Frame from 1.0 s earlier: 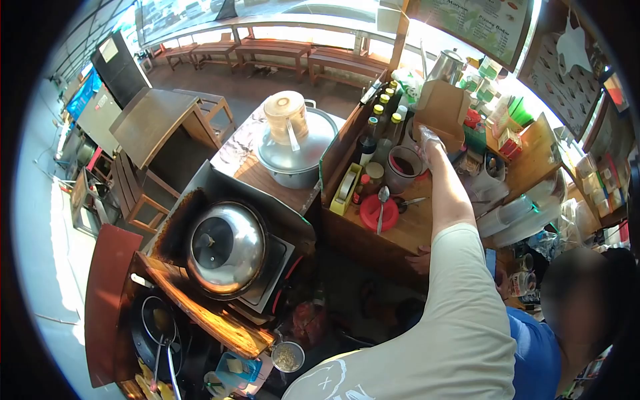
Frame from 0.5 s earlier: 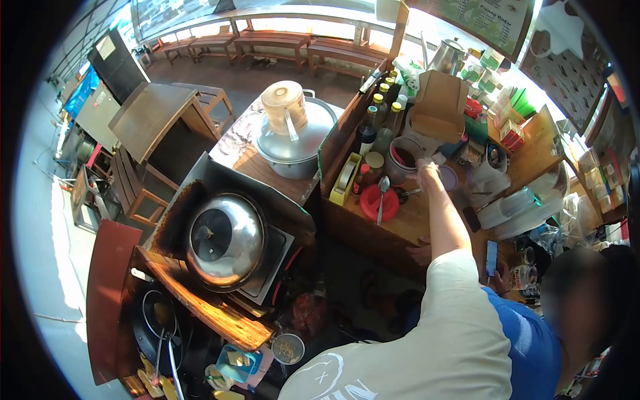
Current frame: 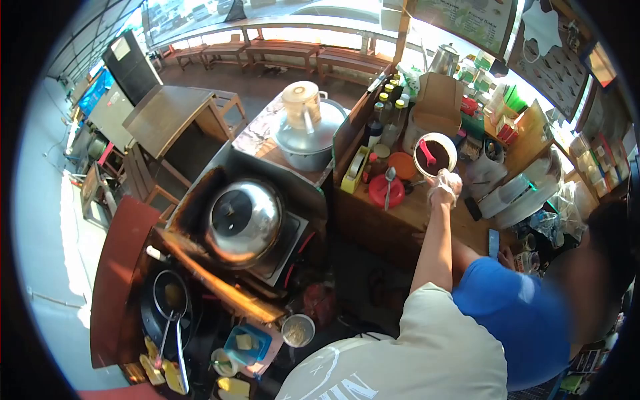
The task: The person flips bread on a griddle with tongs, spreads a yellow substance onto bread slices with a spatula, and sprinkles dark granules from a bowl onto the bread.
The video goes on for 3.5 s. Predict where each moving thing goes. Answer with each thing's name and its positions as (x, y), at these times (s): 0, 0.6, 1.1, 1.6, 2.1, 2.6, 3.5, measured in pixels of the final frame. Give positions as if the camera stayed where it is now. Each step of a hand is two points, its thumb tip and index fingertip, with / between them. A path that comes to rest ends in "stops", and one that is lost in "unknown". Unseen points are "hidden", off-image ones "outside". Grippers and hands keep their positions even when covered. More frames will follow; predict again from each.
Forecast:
white plastic tub of chocolate sprinkles: (435, 156) outside outside outside outside outside outside
small red plastic spoon: (427, 153) outside outside outside outside (218, 393) (212, 396)
left hand: (287, 386)/(283, 382) outside outside outside outside (218, 399)/(218, 397) outside
right hand: (433, 176)/(438, 180) outside outside outside outside outside (263, 397)/(273, 393)

